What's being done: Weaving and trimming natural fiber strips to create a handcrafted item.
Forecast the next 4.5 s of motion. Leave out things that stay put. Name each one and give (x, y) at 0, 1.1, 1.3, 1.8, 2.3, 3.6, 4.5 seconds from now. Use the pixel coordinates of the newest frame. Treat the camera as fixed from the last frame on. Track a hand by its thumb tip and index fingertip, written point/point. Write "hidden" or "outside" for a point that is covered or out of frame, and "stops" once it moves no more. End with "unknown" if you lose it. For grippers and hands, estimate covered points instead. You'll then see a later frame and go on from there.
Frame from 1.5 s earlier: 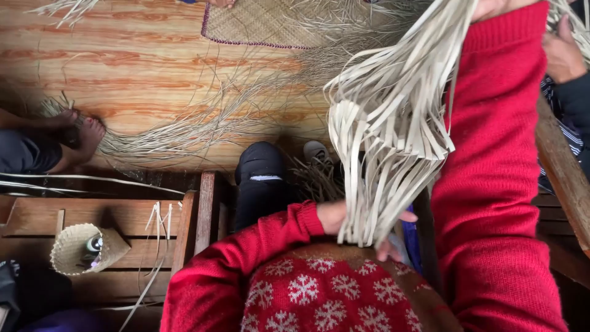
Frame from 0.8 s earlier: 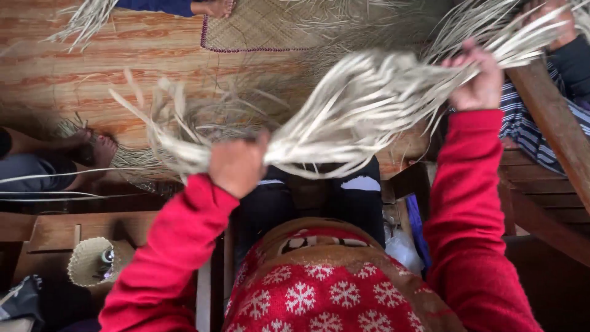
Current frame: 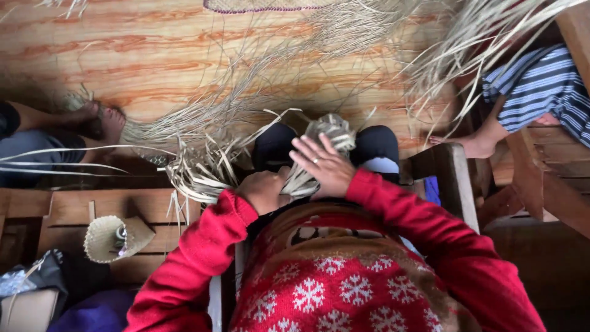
partly woven bundle of pale fiber strips: (300, 171) (285, 140) (279, 143) (284, 118) (291, 104) (305, 173) (304, 174)
left hand: (290, 199)/(286, 179) (274, 120)/(262, 118) (295, 138)/(278, 126) (315, 109)/(304, 103) (76, 80)/(86, 94) (265, 201)/(270, 197) (253, 142)/(261, 127)
right hand: (313, 201)/(290, 153) (310, 184)/(320, 114) (294, 171)/(293, 125) (300, 156)/(304, 141) (366, 86)/(344, 85) (336, 152)/(334, 122) (323, 169)/(327, 164)

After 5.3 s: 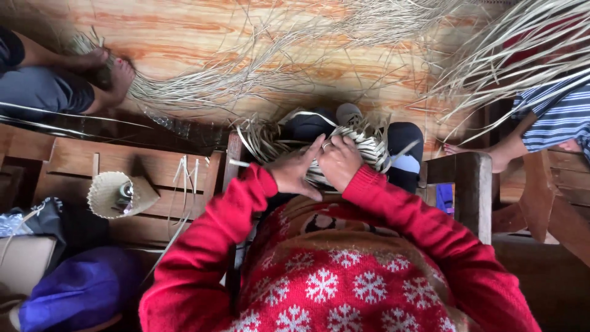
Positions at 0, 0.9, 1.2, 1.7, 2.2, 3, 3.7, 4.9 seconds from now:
partly woven bundle of pale fiber strips: (327, 152) (337, 146) (335, 146) (320, 149) (322, 142) (337, 129) (333, 150) (325, 103)
left hand: (324, 197)/(321, 135) (320, 180)/(325, 127) (313, 177)/(315, 140) (288, 173)/(295, 157) (315, 178)/(314, 127) (314, 156)/(312, 142) (300, 145)/(317, 129) (278, 118)/(283, 111)
right hand: (324, 154)/(320, 147) (366, 158)/(374, 128) (349, 167)/(363, 128) (326, 181)/(335, 134) (317, 188)/(305, 152) (302, 174)/(289, 128) (359, 126)/(339, 128) (326, 117)/(325, 97)

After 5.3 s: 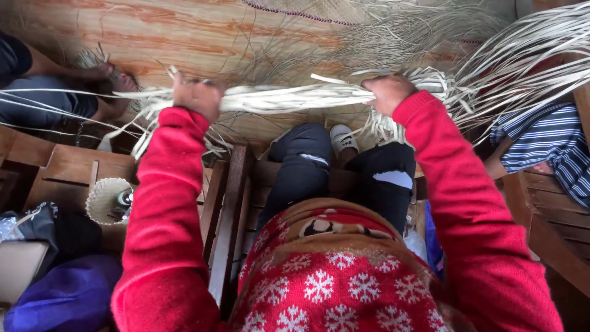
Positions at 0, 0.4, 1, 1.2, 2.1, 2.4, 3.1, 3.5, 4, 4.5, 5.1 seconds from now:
partly woven bundle of pale fiber strips: (323, 96) (349, 111) (345, 108) (334, 119) (326, 131) (327, 141) (332, 144) (343, 150) (348, 156) (351, 143) (346, 139)
left hand: (223, 105)/(226, 87) (344, 133)/(334, 76) (355, 132)/(343, 113) (358, 131)/(342, 109) (226, 92)/(223, 98) (181, 104)/(177, 105) (264, 122)/(258, 104) (334, 131)/(334, 136) (319, 178)/(325, 172) (328, 167)/(331, 162) (305, 160)/(304, 156)
right hand: (369, 103)/(369, 95) (352, 94)/(348, 96) (339, 121)/(341, 118) (330, 133)/(331, 123) (334, 123)/(333, 126) (346, 127)/(346, 131) (340, 132)/(343, 138) (343, 135)/(345, 139) (350, 136)/(350, 138) (354, 122)/(353, 124) (351, 120)/(349, 124)

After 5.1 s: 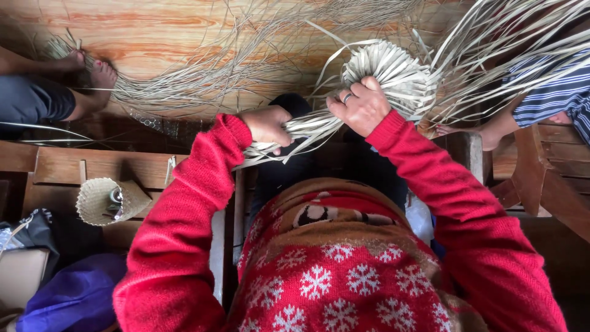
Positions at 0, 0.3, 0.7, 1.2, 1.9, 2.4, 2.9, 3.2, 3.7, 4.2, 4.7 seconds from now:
partly woven bundle of pale fiber strips: (330, 120) (330, 120) (331, 126) (330, 123) (329, 119) (320, 135) (314, 134) (310, 133) (303, 137) stops
left hand: (288, 147)/(288, 142) (308, 143)/(301, 142) (318, 168)/(312, 150) (331, 156)/(328, 157) (330, 151)/(322, 150) (276, 172)/(273, 168) (266, 172)/(265, 171) (272, 172)/(266, 167) (261, 168)/(258, 168) (260, 170)/(257, 175) (261, 172)/(257, 178)
right hand: (333, 98)/(332, 102) (329, 99)/(331, 102) (329, 100)/(330, 104) (326, 101)/(327, 104) (322, 105)/(319, 105) (397, 128)/(398, 122) (350, 142)/(350, 138) (345, 146)/(345, 142) (339, 175)/(321, 148) (341, 169)/(322, 152) (356, 140)/(356, 135)

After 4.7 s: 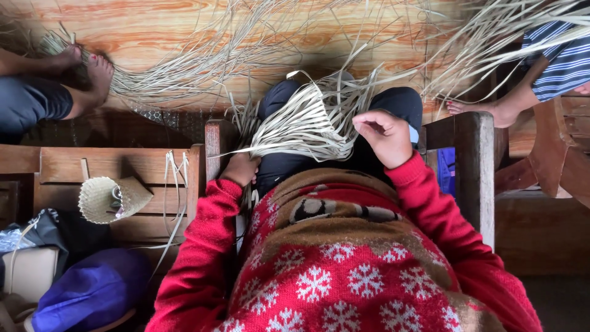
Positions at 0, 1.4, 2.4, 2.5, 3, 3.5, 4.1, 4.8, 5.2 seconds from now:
partly woven bundle of pale fiber strips: (304, 124) (305, 124) (300, 123) (299, 122) (295, 84) (303, 82) (331, 139) (342, 139) (331, 110)
left hand: (259, 161)/(257, 168) (274, 166)/(271, 156) (253, 154)/(252, 145) (252, 154)/(252, 145) (256, 124)/(251, 133) (249, 122)/(251, 108) (275, 176)/(277, 172) (287, 204)/(293, 192) (268, 170)/(279, 160)
right hand: (354, 126)/(354, 120) (349, 133)/(349, 130) (352, 132)/(344, 122) (346, 136)/(339, 123) (325, 63)/(324, 49) (352, 42)/(341, 51) (341, 81)/(342, 79) (376, 154)/(378, 147) (365, 125)/(368, 120)

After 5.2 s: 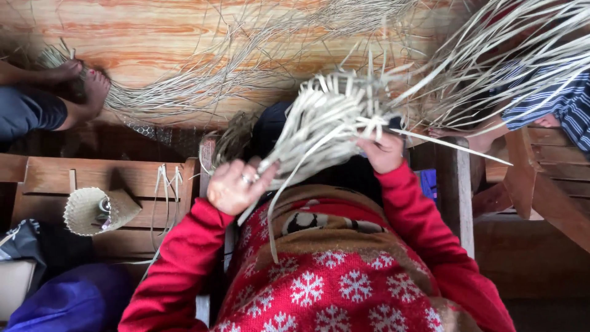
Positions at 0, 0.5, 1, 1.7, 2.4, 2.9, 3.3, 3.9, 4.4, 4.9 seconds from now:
partly woven bundle of pale fiber strips: (324, 124) (308, 131) (309, 132) (312, 136) (313, 138) (311, 139) (311, 137) (311, 136) (308, 133) (305, 129)
left hand: (264, 176)/(275, 168) (250, 168)/(260, 164) (252, 171)/(261, 166) (254, 176)/(263, 170) (253, 177)/(263, 171) (253, 177)/(263, 171) (252, 176)/(263, 170) (251, 174)/(262, 166) (245, 171)/(258, 162) (241, 167)/(254, 157)
right hand: (355, 142)/(358, 136) (360, 129)/(365, 122) (337, 111)/(335, 109) (339, 109)/(334, 104) (332, 114)/(332, 106) (380, 70)/(384, 64) (345, 103)/(339, 97) (353, 95)/(349, 91) (334, 111)/(330, 98) (335, 104)/(332, 94)

